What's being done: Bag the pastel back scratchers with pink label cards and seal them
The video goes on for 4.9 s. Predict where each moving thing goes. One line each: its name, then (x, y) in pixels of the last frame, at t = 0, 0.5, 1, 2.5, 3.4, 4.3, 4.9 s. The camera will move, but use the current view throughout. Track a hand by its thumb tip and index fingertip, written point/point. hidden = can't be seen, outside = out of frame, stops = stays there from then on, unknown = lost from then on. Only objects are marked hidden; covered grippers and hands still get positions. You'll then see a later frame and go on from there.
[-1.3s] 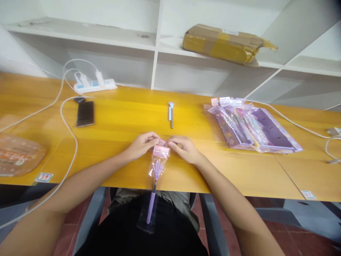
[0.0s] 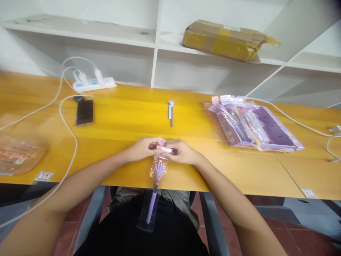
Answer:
bagged purple back scratcher with pink label: (156, 187) (156, 188) (159, 181) hidden hidden hidden hidden
blue telescopic back scratcher: (170, 112) (170, 112) (170, 112) (169, 112) (156, 135) (172, 127) (174, 127)
left hand: (165, 151)/(164, 151) (164, 160)/(163, 154) (165, 163)/(169, 153) (154, 140)/(155, 139) (156, 132)/(154, 134) (157, 135)/(159, 133) (157, 138)/(160, 133)
right hand: (162, 155)/(170, 157) (166, 161)/(170, 160) (176, 142)/(166, 148) (172, 110)/(178, 111) (153, 137)/(151, 142) (186, 113)/(180, 122) (185, 113)/(177, 123)

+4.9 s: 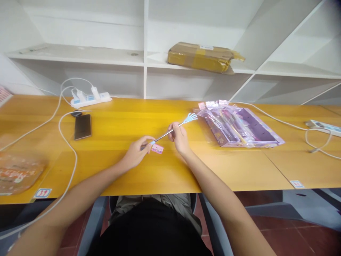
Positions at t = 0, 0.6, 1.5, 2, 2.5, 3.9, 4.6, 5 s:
blue telescopic back scratcher: (166, 134) (166, 136) (162, 137) (161, 138) (159, 139) (154, 140) (152, 141) (151, 143)
right hand: (175, 121)/(170, 130) (193, 112)/(188, 122) (187, 117)/(184, 125) (185, 117)/(183, 126) (183, 118)/(180, 127) (173, 124)/(173, 130) (168, 127)/(169, 132) (166, 129)/(167, 134)

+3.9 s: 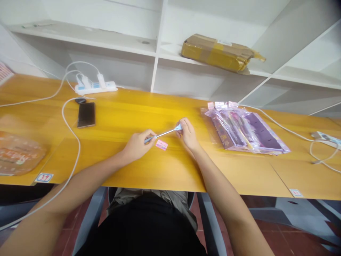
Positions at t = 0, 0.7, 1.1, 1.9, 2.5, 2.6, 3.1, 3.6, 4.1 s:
blue telescopic back scratcher: (161, 135) (159, 136) (158, 138) (156, 133) (166, 148) (171, 146) (176, 160) (180, 155) (159, 164)
left hand: (155, 139)/(155, 138) (155, 140)/(155, 139) (155, 140)/(155, 140) (155, 137)/(155, 137) (149, 148)/(149, 147) (132, 144)/(133, 144) (109, 156)/(109, 156) (113, 152)/(113, 154) (149, 165)/(146, 166)
right hand: (182, 120)/(180, 127) (177, 122)/(176, 129) (174, 125)/(174, 130) (164, 128)/(166, 126) (190, 154)/(184, 150) (210, 155)/(203, 151) (242, 168)/(238, 166) (248, 160)/(248, 164) (178, 166)/(175, 166)

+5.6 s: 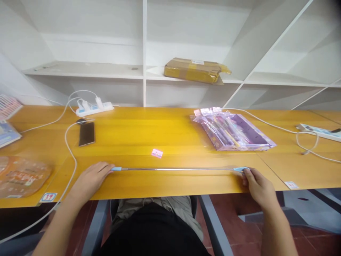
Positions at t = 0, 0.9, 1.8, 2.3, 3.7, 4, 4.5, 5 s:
blue telescopic back scratcher: (176, 169) (171, 159) (148, 169) (148, 169) (173, 164) (177, 160) (147, 135) (147, 140)
left hand: (110, 172)/(113, 167) (104, 166)/(114, 161) (147, 172)/(148, 170) (145, 170)/(145, 173) (119, 167)/(121, 166) (124, 163)/(127, 163) (145, 140)/(145, 144) (144, 143)/(144, 146)
right hand: (243, 169)/(244, 178) (232, 154)/(229, 159) (166, 173)/(167, 178) (167, 171)/(168, 176) (235, 164)/(232, 167) (236, 161)/(234, 160) (174, 138)/(172, 136) (168, 144)/(167, 147)

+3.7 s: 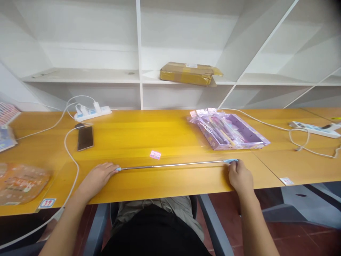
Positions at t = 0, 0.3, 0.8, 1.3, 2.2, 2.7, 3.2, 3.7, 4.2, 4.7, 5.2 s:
blue telescopic back scratcher: (172, 165) (175, 160) (145, 137) (145, 142) (144, 140) (154, 149) (155, 152) (155, 154) (187, 141) (168, 148) (165, 150)
clear plastic bag: hidden hidden hidden hidden (175, 125) (149, 165) (141, 143) (149, 158) (135, 144) (136, 144) (139, 146)
left hand: (118, 170)/(120, 169) (123, 166)/(126, 165) (143, 142)/(143, 146) (143, 145)/(142, 148) (142, 145)/(146, 138) (153, 151)/(158, 155) (153, 153)/(154, 161) (153, 152)/(155, 156) (136, 139)/(141, 144) (139, 139)/(140, 143) (147, 146)/(145, 144)
right hand: (232, 163)/(229, 165) (232, 160)/(231, 159) (172, 140)/(170, 137) (166, 145)/(165, 148) (178, 136)/(176, 136) (161, 148)/(157, 148) (157, 146)/(158, 145) (155, 148)/(156, 154) (201, 128)/(181, 139) (163, 146)/(165, 150) (160, 148)/(163, 151)

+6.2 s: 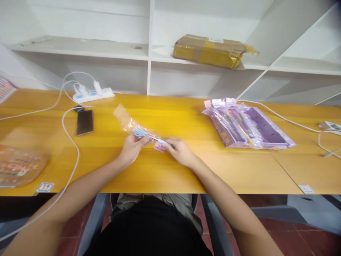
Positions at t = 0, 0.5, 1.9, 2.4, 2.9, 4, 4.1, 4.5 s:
blue telescopic back scratcher: (154, 138) (144, 132) (146, 133) (145, 133) (146, 134) (161, 144) (167, 152) (156, 183)
clear plastic bag: (134, 126) (117, 120) (137, 123) (138, 126) (140, 127) (161, 137) (169, 146) (156, 183)
left hand: (150, 136)/(148, 135) (139, 125)/(138, 128) (163, 158)/(164, 143) (160, 149)/(159, 151) (162, 157)/(159, 149) (161, 168)/(163, 165) (162, 173)/(163, 173) (158, 147)/(156, 136)
right hand: (161, 144)/(163, 150) (167, 146)/(168, 141) (161, 150)/(164, 151) (173, 135)/(169, 143) (160, 150)/(169, 153) (170, 139)/(164, 139) (167, 142)/(164, 142) (162, 177)/(158, 177)

